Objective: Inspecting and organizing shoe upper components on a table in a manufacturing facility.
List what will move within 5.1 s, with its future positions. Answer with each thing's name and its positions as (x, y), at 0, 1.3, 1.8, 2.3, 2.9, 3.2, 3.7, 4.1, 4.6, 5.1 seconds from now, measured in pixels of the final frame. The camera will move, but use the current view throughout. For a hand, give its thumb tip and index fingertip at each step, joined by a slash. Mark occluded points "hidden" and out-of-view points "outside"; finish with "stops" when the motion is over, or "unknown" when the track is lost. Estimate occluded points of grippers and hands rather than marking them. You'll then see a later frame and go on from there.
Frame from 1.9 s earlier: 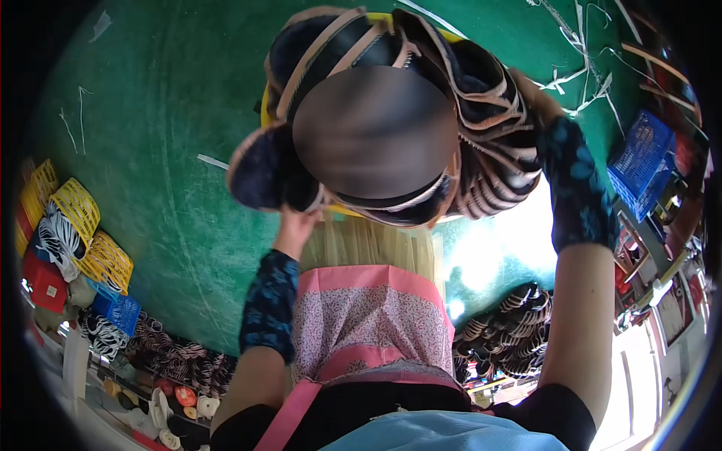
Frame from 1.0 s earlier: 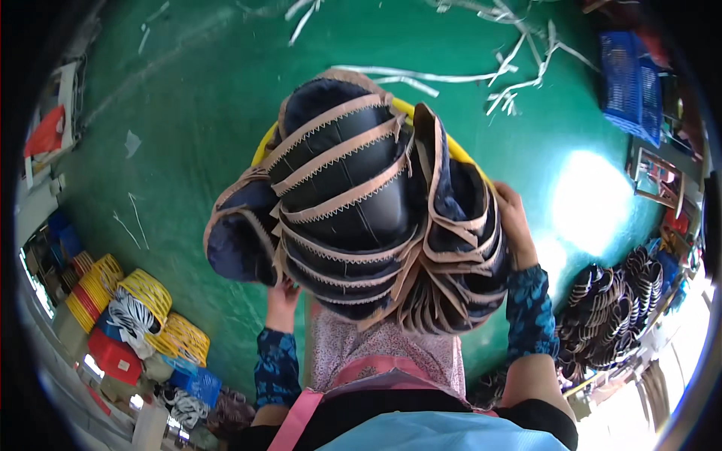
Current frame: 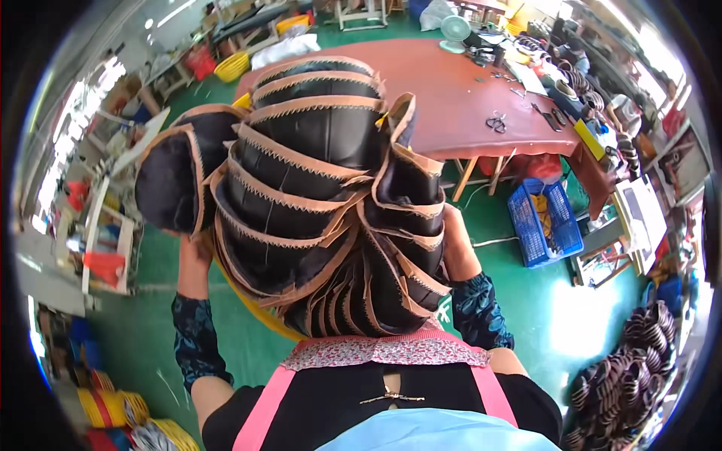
yellow plastic basket: (310, 225) (240, 273) (217, 272) (206, 274) (200, 284) (205, 282) (237, 272) (228, 268) (228, 274) (252, 253)
pile of black shoe uppers: (316, 197) (255, 243) (316, 255) (366, 273) (360, 288) (342, 278) (303, 264) (310, 261) (339, 256) (356, 249)
left hand: (206, 196)/(209, 179) (169, 266)/(154, 254) (235, 231)/(218, 217) (301, 225)/(289, 195) (299, 214)/(295, 203) (257, 191)/(255, 172) (204, 221)/(200, 205) (203, 252)/(196, 229) (268, 245)/(251, 215) (304, 263)/(295, 243)
right hand: (459, 176)/(443, 173) (335, 157)/(334, 141) (388, 174)/(375, 173) (456, 276)/(456, 259) (285, 383)/(305, 347) (324, 317)/(339, 285) (343, 278)/(346, 255) (358, 242)/(362, 219) (350, 243)/(357, 221) (368, 247)/(373, 228)

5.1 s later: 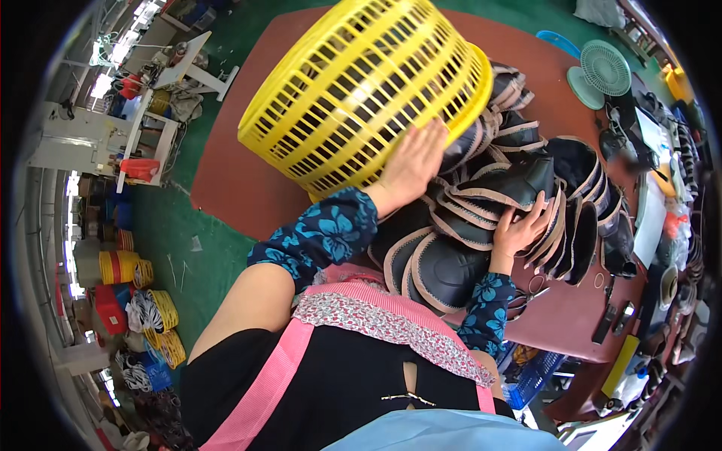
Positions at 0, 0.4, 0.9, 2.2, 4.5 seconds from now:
yellow plastic basket: (363, 96) (328, 124) (248, 110) (187, 204) (92, 264)
pile of black shoe uppers: (496, 192) (476, 171) (438, 148) (441, 164) (441, 164)
left hand: (429, 160)/(441, 128) (372, 112)/(369, 81) (252, 107)/(235, 86) (190, 200)/(176, 193) (130, 303)/(131, 304)
right hand: (515, 203)/(543, 191) (518, 212)/(536, 200) (442, 235)/(475, 228) (431, 231)/(450, 224) (106, 243)/(109, 247)

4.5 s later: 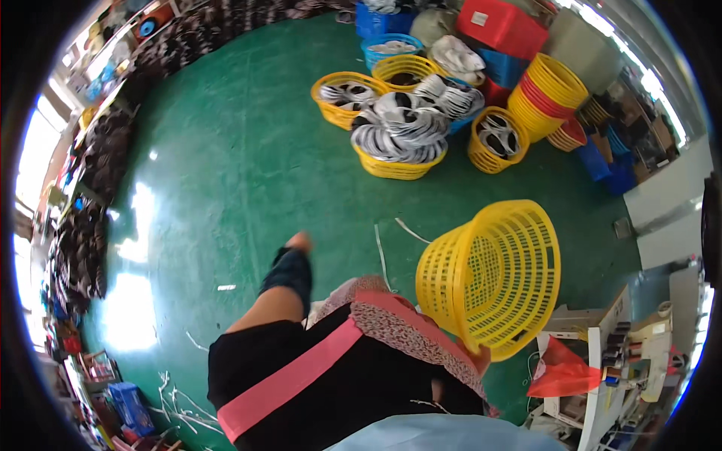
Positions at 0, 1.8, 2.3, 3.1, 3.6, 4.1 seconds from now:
yellow plastic basket: (491, 280) (566, 36) hidden hidden hidden hidden
left hand: (327, 225)/(327, 222) (488, 175)/(477, 180) (429, 280)/(420, 285) (275, 423)/(283, 424) outside outside
right hand: (486, 341)/(476, 326) (465, 81)/(464, 88) (449, 170)/(444, 174) (173, 365)/(173, 365) (154, 402)/(154, 398) outside

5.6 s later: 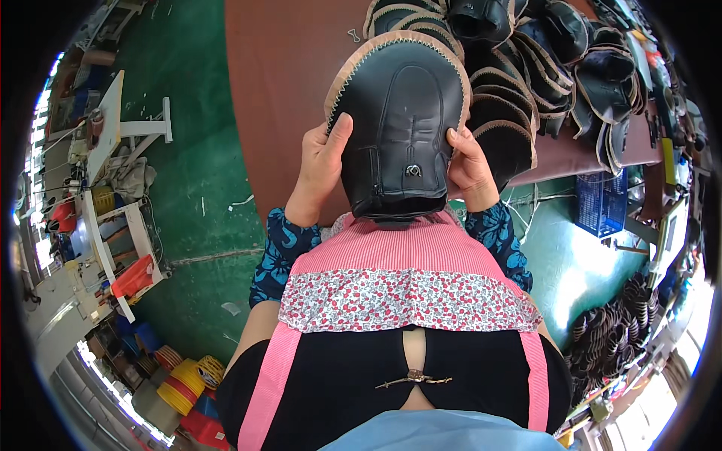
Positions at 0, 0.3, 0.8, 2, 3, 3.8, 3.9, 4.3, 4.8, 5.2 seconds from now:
black leather shoe upper: (397, 126) (390, 145) (391, 182) (387, 175) (299, 114) (299, 114) (299, 114) (299, 114) (299, 114) hidden
black leather shoe upper: hidden hidden hidden (394, 133) (398, 122) (416, 138) (417, 141) (420, 139) (399, 122) (277, 117)
black leather shoe upper: hidden hidden hidden (444, 85) (444, 85) (444, 85) (444, 85) (444, 85) (444, 85) (428, 102)
left hand: (344, 117)/(361, 119) (374, 146)/(360, 120) (355, 195)/(363, 180) (292, 176)/(302, 160) (344, 136)/(340, 121) (371, 117)/(389, 117) (364, 123)/(380, 122) (405, 173)/(385, 153) (364, 198)/(362, 193) (296, 144)/(285, 137)
right hand: (448, 133)/(433, 116) (423, 166)/(417, 149) (414, 214)/(415, 196) (423, 200)/(402, 178) (430, 114)/(425, 108) (474, 138)/(456, 118) (468, 135)/(451, 117) (442, 145)/(423, 131) (430, 146)/(420, 120) (462, 107)/(485, 86)

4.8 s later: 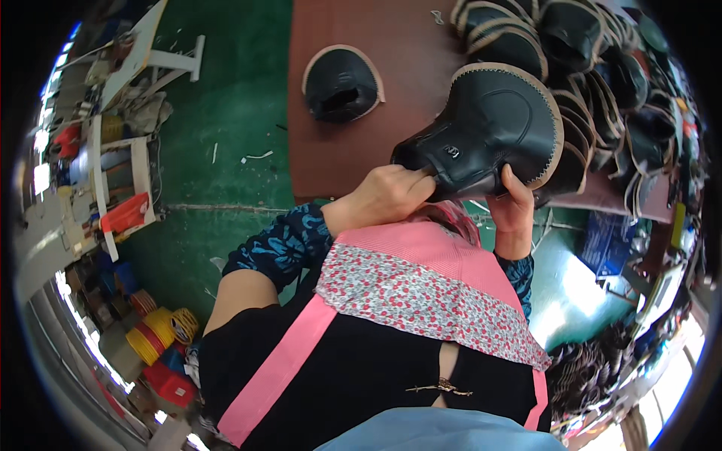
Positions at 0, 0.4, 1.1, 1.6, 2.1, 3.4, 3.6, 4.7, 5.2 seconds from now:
black leather shoe upper: (485, 133) (331, 84) (364, 84) (364, 84) (364, 84) hidden hidden hidden hidden
black leather shoe upper: (510, 50) (499, 117) (467, 133) (467, 138) (460, 151) (347, 74) stops
black leather shoe upper: (502, 26) (502, 26) (502, 26) (502, 26) (502, 26) (502, 77) (505, 89) (537, 201) (541, 218)
left hand: (421, 199)/(421, 193) (344, 118)/(334, 108) (439, 116)/(442, 95) (429, 104)/(440, 99) (409, 104)/(412, 92) (414, 89)/(406, 72) (446, 102)/(443, 89) (440, 170)/(446, 158) (422, 171)/(435, 164)
right hand: (504, 165)/(495, 135) (528, 131)/(554, 118) (538, 132)/(518, 121) (527, 156)/(512, 137) (511, 145)/(498, 137) (509, 95)/(499, 86) (513, 100)/(500, 89) (524, 179)/(524, 159) (516, 222)/(525, 212)

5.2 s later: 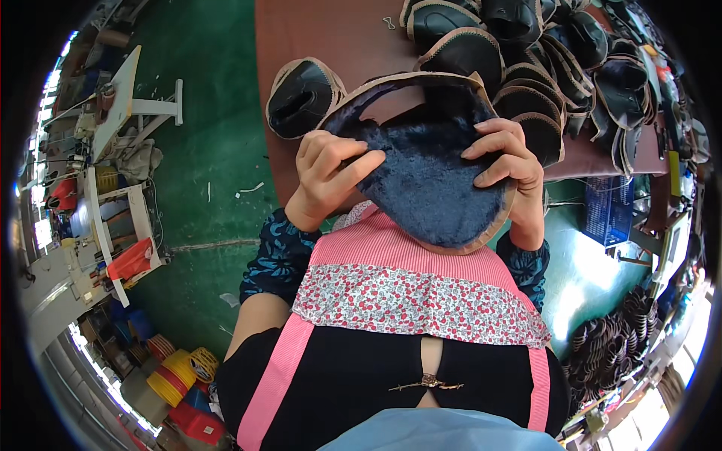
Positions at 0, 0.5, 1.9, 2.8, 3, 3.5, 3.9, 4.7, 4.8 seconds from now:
black leather shoe upper: (420, 161) (425, 152) (409, 137) (441, 159) (444, 161) (432, 103) (403, 126) (428, 147) (429, 148)
left hand: (368, 167)/(376, 156) (380, 168)/(386, 141) (399, 133)/(407, 125) (423, 169)/(425, 158) (428, 170)/(433, 153) (421, 144)/(417, 118) (405, 175)/(405, 159) (405, 167)/(406, 162) (407, 174)/(406, 165)
right hand: (474, 196)/(481, 183) (471, 192)/(478, 178) (419, 99)/(422, 66) (433, 101)/(441, 95) (421, 113)/(425, 108) (477, 59)/(479, 49) (443, 129)/(430, 132) (413, 178)/(420, 173) (413, 180)/(419, 177)

